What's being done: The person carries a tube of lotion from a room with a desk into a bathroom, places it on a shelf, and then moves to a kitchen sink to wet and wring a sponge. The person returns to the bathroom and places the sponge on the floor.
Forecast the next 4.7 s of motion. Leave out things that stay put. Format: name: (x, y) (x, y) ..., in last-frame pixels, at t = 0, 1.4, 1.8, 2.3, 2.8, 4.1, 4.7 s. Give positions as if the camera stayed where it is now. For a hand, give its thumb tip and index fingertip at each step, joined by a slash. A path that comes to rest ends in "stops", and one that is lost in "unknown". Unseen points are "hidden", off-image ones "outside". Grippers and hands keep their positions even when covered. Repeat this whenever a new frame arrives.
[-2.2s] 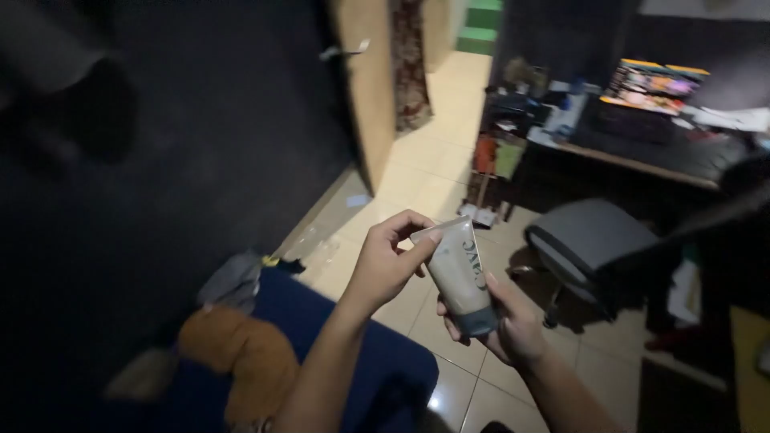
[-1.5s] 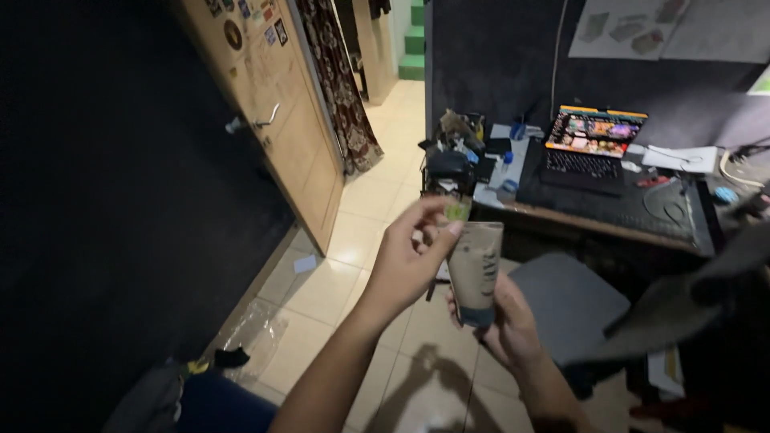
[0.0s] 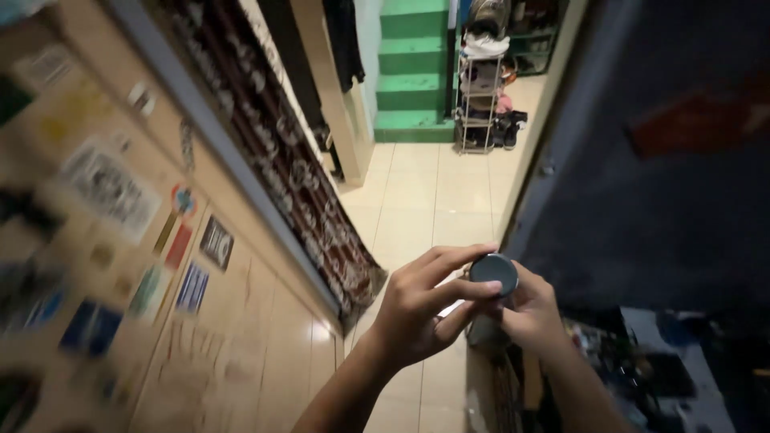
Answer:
beige lotion tube: (487, 301) (514, 7) outside outside outside outside outside
dark teal tube cap: (492, 275) outside outside outside outside outside outside
left hand: (489, 300)/(492, 285) outside outside outside outside outside outside
right hand: (479, 303)/(481, 270) (517, 33)/(531, 9) (553, 6)/outside outside outside outside outside

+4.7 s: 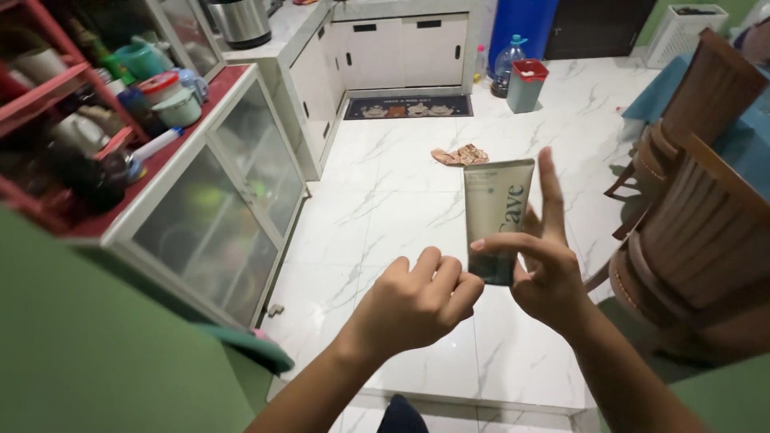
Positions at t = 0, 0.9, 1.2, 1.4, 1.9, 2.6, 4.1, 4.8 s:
beige lotion tube: (497, 216) (488, 77) (573, 27) outside outside outside outside outside
dark teal tube cap: (492, 267) (482, 104) (562, 51) (624, 21) outside outside outside outside
left hand: (467, 292)/(447, 287) (468, 130)/(457, 109) (539, 66)/(537, 49) (593, 33)/(594, 20) (670, 0)/outside outside outside outside
right hand: (501, 252)/(475, 249) (493, 96)/(493, 71) (575, 38)/(600, 19) (639, 4)/outside outside outside outside outside

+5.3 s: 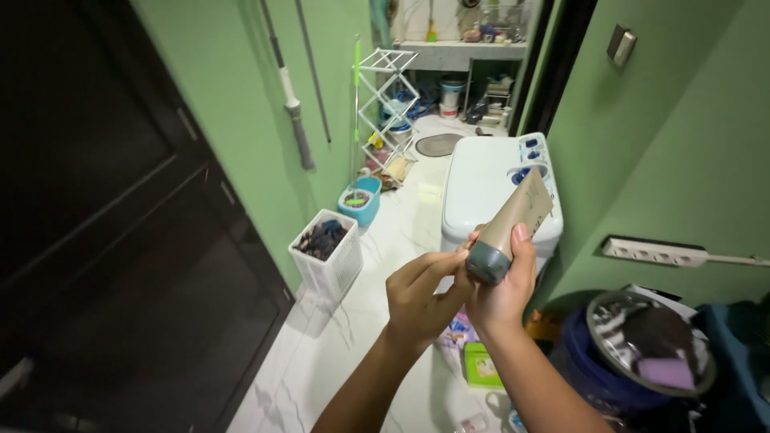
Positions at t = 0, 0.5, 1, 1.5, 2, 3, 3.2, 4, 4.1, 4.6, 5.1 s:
beige lotion tube: (513, 224) (442, 129) (432, 78) (436, 55) (468, 50) (534, 67) (539, 66) (498, 40) (492, 34) (480, 19) (503, 21)
dark teal tube cap: (487, 262) (422, 153) (421, 95) (420, 70) (452, 62) (539, 62) (543, 62) (488, 49) (483, 44) (467, 29) (491, 29)
left hand: (466, 264)/(463, 253) (398, 143)/(397, 135) (400, 84)/(403, 85) (411, 71)/(412, 67) (445, 62)/(447, 62) (535, 61)/(528, 65) (539, 62)/(532, 67) (475, 24)/(475, 23) (467, 18)/(467, 16) (460, 10)/(459, 9) (487, 3)/(487, 6)
right hand: (524, 231)/(486, 232) (447, 132)/(428, 133) (439, 77)/(429, 80) (436, 53)/(435, 55) (468, 49)/(464, 56) (591, 99)/(625, 69) (587, 101)/(620, 79) (499, 39)/(493, 45) (493, 33)/(489, 38) (473, 19)/(481, 22) (498, 22)/(498, 25)

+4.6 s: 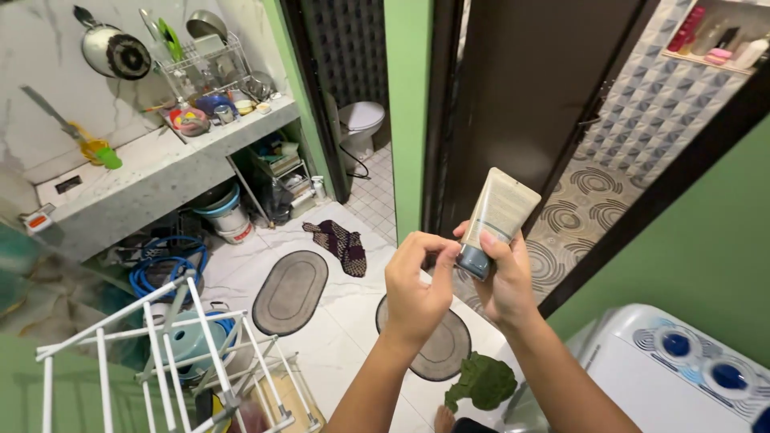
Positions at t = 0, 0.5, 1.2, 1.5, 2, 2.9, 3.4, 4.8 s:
beige lotion tube: (497, 220) (490, 169) (545, 120) (550, 124) (530, 129) (537, 128) (532, 126) (637, 76)
dark teal tube cap: (474, 261) (468, 197) (517, 134) (518, 140) (496, 143) (501, 148) (505, 141) (605, 93)
left hand: (456, 248)/(452, 249) (454, 157)/(456, 162) (504, 117)/(501, 77) (500, 120)/(507, 102) (476, 120)/(480, 107) (493, 117)/(496, 110) (487, 108)/(488, 109) (603, 58)/(603, 63)
right hand: (486, 234)/(484, 215) (481, 176)/(467, 176) (540, 123)/(536, 113) (539, 129)/(544, 111) (516, 127)/(530, 116) (527, 133)/(528, 127) (526, 121)/(525, 125) (646, 78)/(636, 68)

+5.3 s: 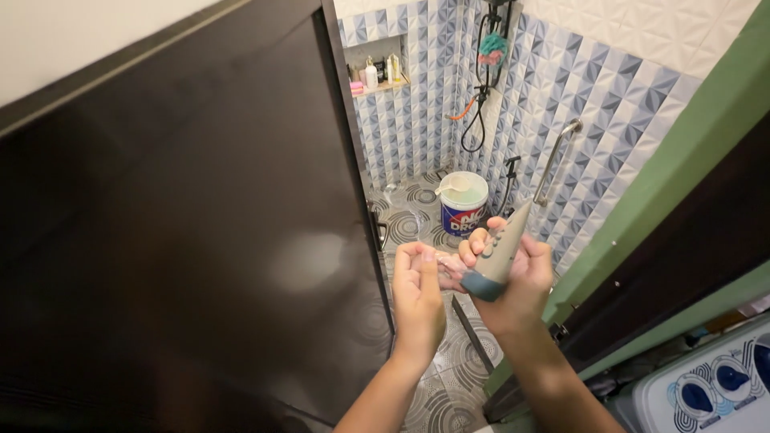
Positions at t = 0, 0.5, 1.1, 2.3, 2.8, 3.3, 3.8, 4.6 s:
beige lotion tube: (502, 250) (510, 243) (507, 255) (516, 212) (530, 180) (461, 133) (434, 127) (446, 57)
dark teal tube cap: (481, 285) (499, 288) (495, 299) (473, 252) (485, 194) (418, 126) (405, 137) (415, 60)
clear plastic seal strip: (443, 261) (407, 248) (353, 231) hidden hidden hidden hidden hidden
left hand: (427, 251)/(434, 251) (395, 242)/(405, 244) (403, 240)/(410, 246) (482, 272)/(458, 225) (495, 185)/(480, 154) (422, 107)/(422, 124) (394, 115)/(398, 125) (401, 53)/(416, 55)
right hand: (524, 235)/(491, 226) (536, 232)/(486, 218) (518, 241)/(490, 225) (526, 214)/(527, 184) (523, 181)/(508, 166) (452, 134)/(453, 122) (420, 133)/(432, 116) (458, 49)/(442, 50)

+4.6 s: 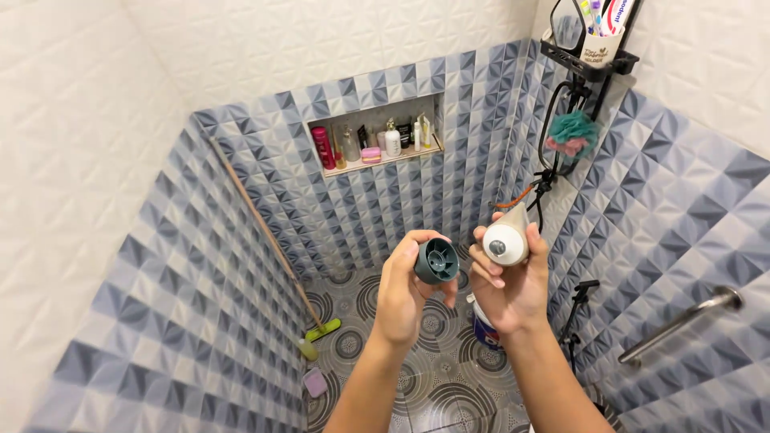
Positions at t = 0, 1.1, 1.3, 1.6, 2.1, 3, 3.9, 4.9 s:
beige lotion tube: (508, 236) (432, 140) (439, 132) (453, 134) (466, 132) (567, 107) (578, 97) (576, 95)
dark teal tube cap: (437, 260) (368, 138) (378, 130) (391, 132) (411, 130) (521, 95) hidden hidden
left hand: (408, 242)/(440, 243) (390, 126)/(385, 114) (398, 121)/(396, 110) (409, 120)/(408, 114) (428, 122)/(424, 119) (529, 71)/(531, 75) (571, 20)/(557, 12) (583, 10)/(568, 1)
right hand: (537, 226)/(500, 218) (429, 144)/(431, 130) (430, 138)/(440, 125) (442, 140)/(454, 127) (452, 138)/(472, 124) (552, 112)/(575, 98) (565, 102)/(582, 88) (562, 102)/(579, 87)

